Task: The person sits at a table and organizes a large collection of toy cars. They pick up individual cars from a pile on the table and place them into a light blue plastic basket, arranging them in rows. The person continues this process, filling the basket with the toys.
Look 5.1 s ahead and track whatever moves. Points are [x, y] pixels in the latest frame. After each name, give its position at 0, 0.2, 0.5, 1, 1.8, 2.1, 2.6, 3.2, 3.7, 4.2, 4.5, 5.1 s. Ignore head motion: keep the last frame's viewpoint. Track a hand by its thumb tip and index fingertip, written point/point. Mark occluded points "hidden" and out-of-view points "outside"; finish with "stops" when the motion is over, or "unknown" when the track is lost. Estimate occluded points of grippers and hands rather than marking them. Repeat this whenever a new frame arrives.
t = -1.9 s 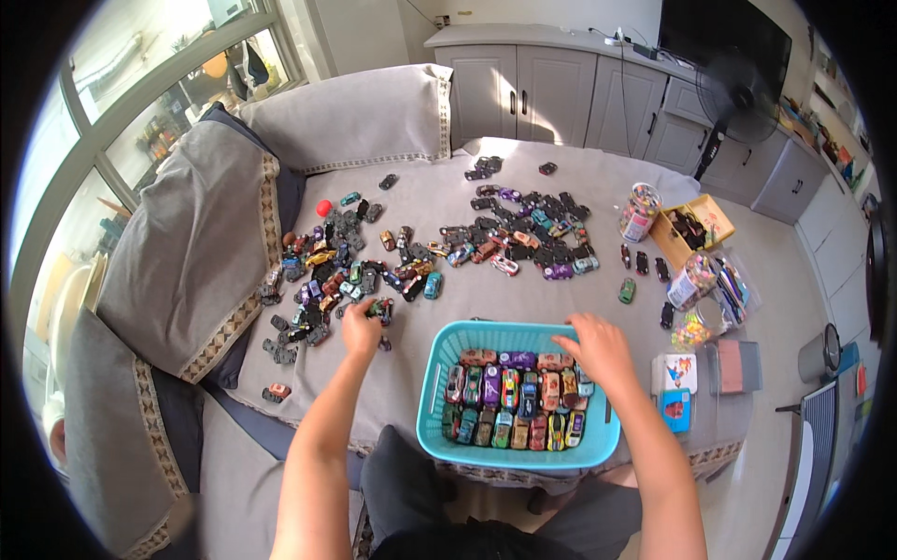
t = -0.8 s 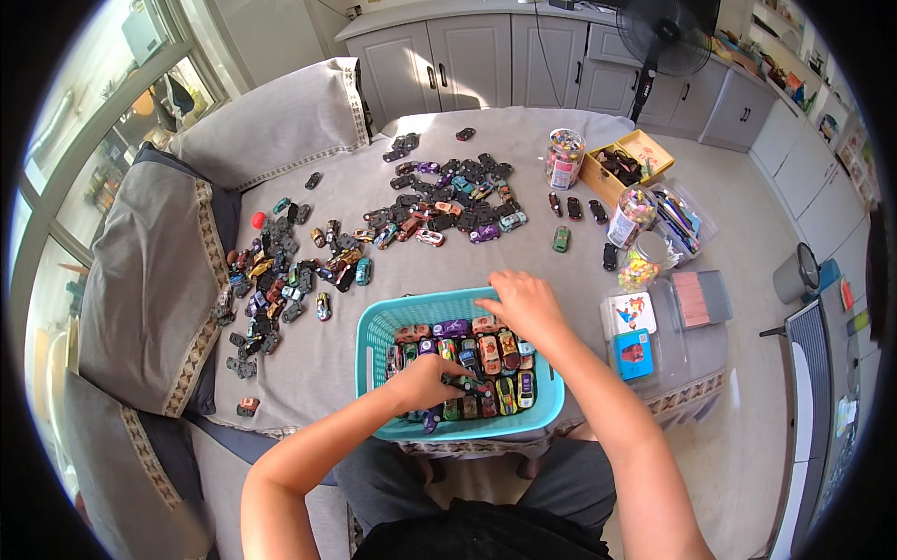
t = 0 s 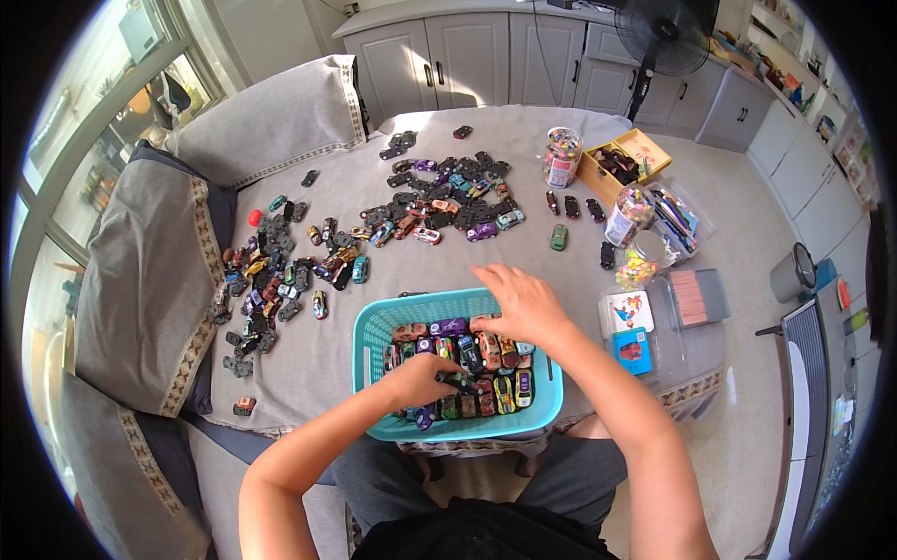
green toy car: hidden hidden hidden hidden hidden [509, 384] [528, 382] stops
blue-purple toy car: [423, 416] [423, 416] [423, 416] [423, 416] [423, 416] [423, 416] [423, 416] [423, 416] [456, 407] [490, 397] [510, 390] [509, 379]
left hand: [452, 394]/[464, 374] [459, 396]/[472, 378] [464, 402]/[466, 380] [475, 371]/[467, 349] [459, 393]/[460, 386] [504, 397]/[493, 385] [527, 386]/[508, 386] [444, 389]/[445, 378] [438, 404]/[448, 395] [502, 395]/[510, 381] [490, 404]/[492, 390] [479, 391]/[473, 381]
right hand: [477, 325]/[480, 268] [485, 351]/[472, 269] unknown

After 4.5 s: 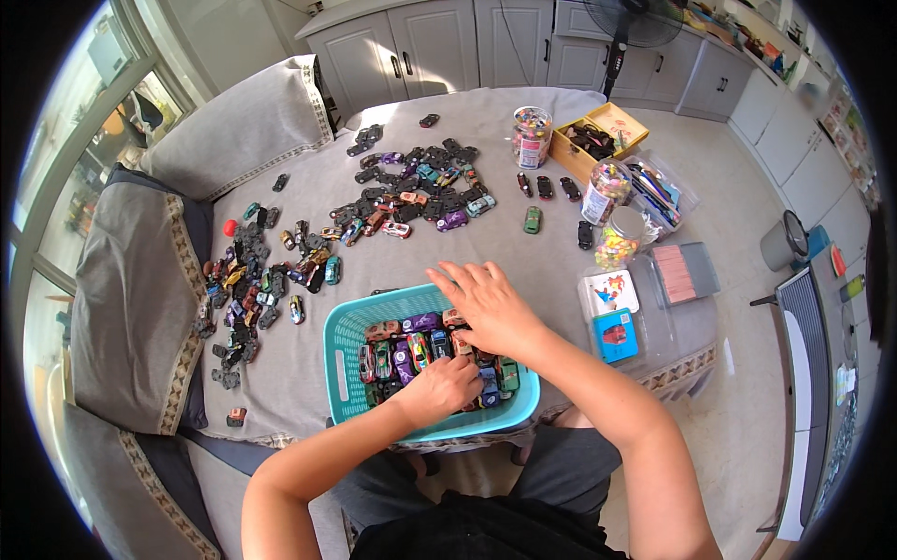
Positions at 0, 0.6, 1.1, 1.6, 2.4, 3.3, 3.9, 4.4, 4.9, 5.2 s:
teal-green toy car: hidden hidden hidden [396, 400] [407, 403] [465, 383] [464, 373] stops
left hand: [470, 399]/[471, 385] [457, 386]/[450, 377] [417, 388]/[395, 367] [402, 371]/[393, 358] [403, 414]/[418, 392] [464, 399]/[452, 385] [471, 407]/[451, 388] [479, 399]/[447, 329] [484, 399]/[457, 323] [493, 407]/[465, 327]
right hand: [462, 330]/[435, 267] [460, 330]/[436, 268] [463, 328]/[435, 268] [462, 329]/[436, 268] [463, 328]/[436, 270] [462, 328]/[437, 268] [465, 319]/[436, 268] [468, 311]/[438, 269] stops

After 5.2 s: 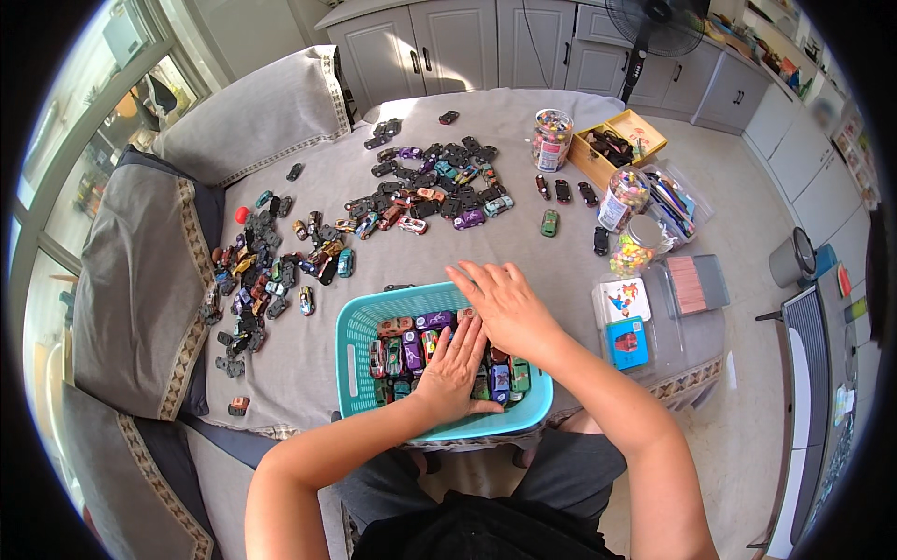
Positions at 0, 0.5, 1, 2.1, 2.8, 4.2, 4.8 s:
light blue plastic basket: [444, 361] [444, 362] [446, 354] [439, 294] [435, 302] stops
light green toy car: [549, 223] [549, 223] [549, 223] [549, 223] [549, 223] hidden [522, 213]
pale blue toy car: [498, 206] [498, 206] [498, 206] [498, 206] [498, 206] [493, 206] [449, 219]
left hand: [502, 409]/[479, 327] [491, 386]/[476, 321] [355, 342]/[338, 325] [357, 288]/[351, 292] [359, 282]/[342, 262] [350, 292]/[348, 281] [346, 288]/[344, 276]
right hand: [484, 308]/[456, 267] [484, 307]/[456, 267] [487, 297]/[455, 261] [512, 248]/[504, 207] [459, 322]/[450, 277] [510, 219]/[498, 185] [528, 228]/[530, 209]

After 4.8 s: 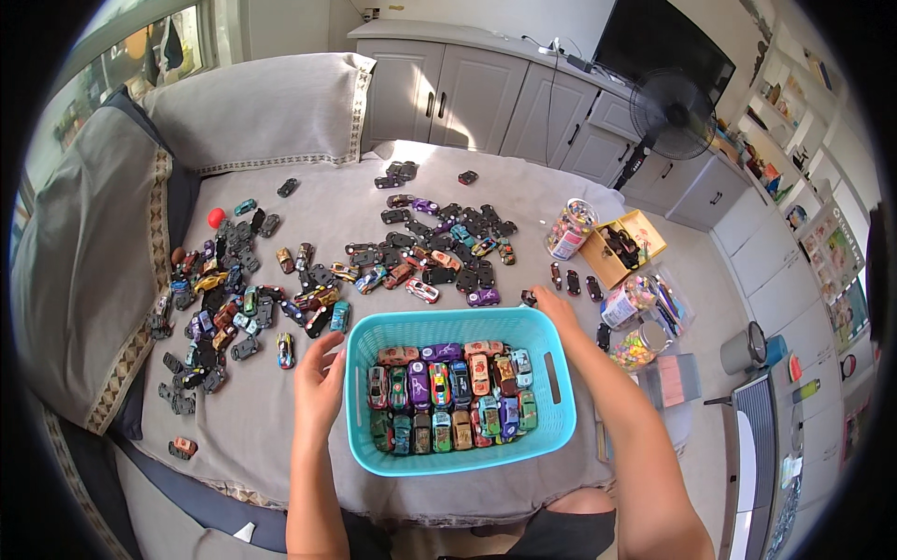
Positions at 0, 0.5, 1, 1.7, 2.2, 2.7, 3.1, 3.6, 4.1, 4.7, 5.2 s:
light green toy car: [530, 297] hidden hidden [458, 396] [468, 426] stops
pale blue toy car: [493, 304] [463, 334] [363, 385] [337, 381] [337, 382] [368, 399] [376, 419] [345, 398] [362, 404] [385, 408] [425, 434]
dark maroon toy car: hidden [474, 305] [356, 355] [332, 346] [330, 347] [367, 362] [393, 376] [439, 409] [445, 433] stops
left hand: [345, 352]/[341, 334] [353, 374]/[353, 344] [360, 362]/[364, 338] [327, 355]/[334, 330] [326, 356]/[332, 329] [369, 368]/[376, 349] [405, 391]/[401, 383] [390, 386]/[374, 366] [396, 387]/[386, 372] [376, 370]/[386, 359] [357, 365]/[359, 350]
right hand: [529, 311]/[534, 292] [463, 352]/[465, 296] [380, 405]/[356, 333] [463, 394]/[452, 377] [465, 419]/[458, 398] [463, 425]/[448, 396] [413, 405]/[388, 349] [437, 414]/[433, 395] [450, 446]/[438, 420] [402, 413]/[394, 390] [429, 424]/[426, 411]

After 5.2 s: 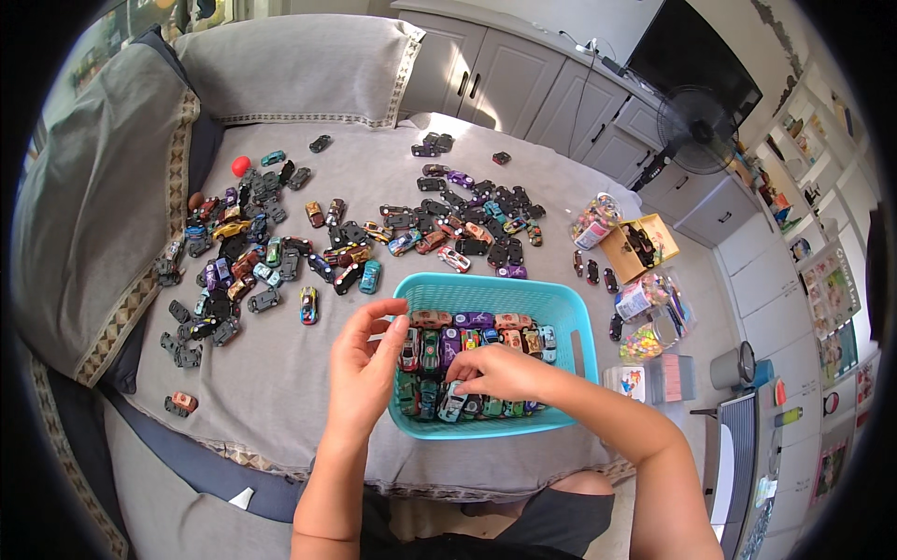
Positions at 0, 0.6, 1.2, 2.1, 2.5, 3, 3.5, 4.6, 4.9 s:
gold toy car: [353, 255] [353, 255] [353, 255] [353, 255] [339, 254] [322, 254] [428, 294] [431, 395] [433, 397]
yellow and black toy car: hidden hidden hidden hidden hidden hidden [377, 332] [378, 323] [405, 325]
left hand: [405, 321]/[404, 306] [360, 306]/[365, 297] [356, 304]/[361, 296] [361, 275]/[333, 245] [375, 284]/[365, 263] [332, 268]/[327, 261] [400, 323]/[379, 309] [378, 311]/[366, 307] [393, 321]/[393, 311]
right hand: [455, 391]/[451, 378] [452, 411]/[445, 388] [452, 359]/[442, 324] [512, 263]/[508, 250] [506, 275]/[498, 264] [480, 296]/[469, 271] [445, 304]/[438, 273] [434, 390]/[428, 359] [404, 330]/[402, 310]

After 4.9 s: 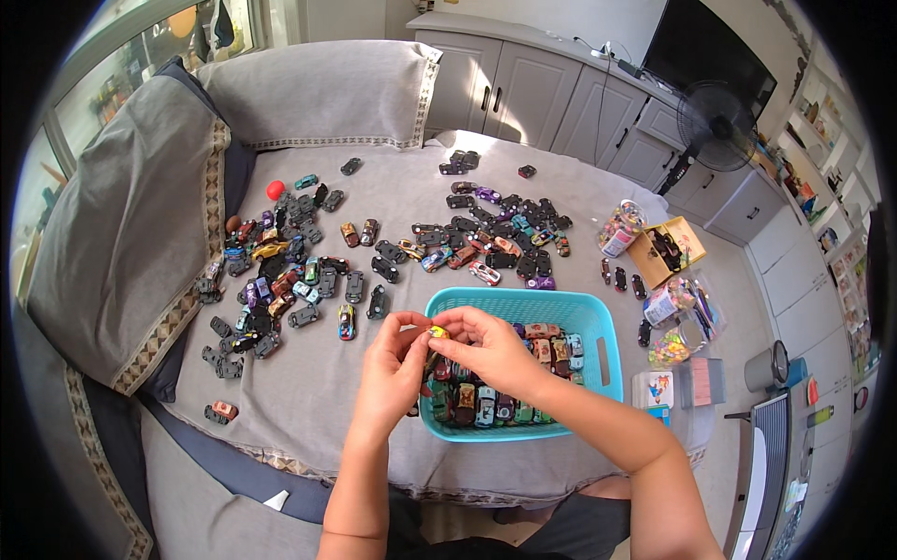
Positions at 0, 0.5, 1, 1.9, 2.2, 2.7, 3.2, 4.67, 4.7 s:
yellow and black toy car: [436, 336] [445, 390] [443, 402] stops
red and black toy car: [413, 406] [401, 395] [407, 380] [464, 321] [454, 331] stops
purple toy car: hidden hidden hidden hidden hidden hidden [541, 258] [501, 328] [501, 329]
bunch of blue and green toy cars: hidden hidden hidden [341, 284] [341, 284] [341, 284] [351, 271] [385, 304] [384, 304]
left hand: [426, 332]/[425, 323] [405, 321]/[407, 316] [384, 312]/[399, 315] [406, 318]/[407, 312] [388, 313]/[392, 309] [387, 306]/[341, 287] [363, 294]/[349, 270] [386, 317]/[385, 309] [386, 317]/[385, 308]
right hand: [435, 341]/[434, 323] [447, 383]/[449, 368] [447, 363]/[448, 344] [473, 320]/[473, 314] [465, 329]/[481, 337] [472, 318]/[481, 323] [543, 260]/[544, 243] [518, 334]/[515, 325] [517, 337]/[515, 328]

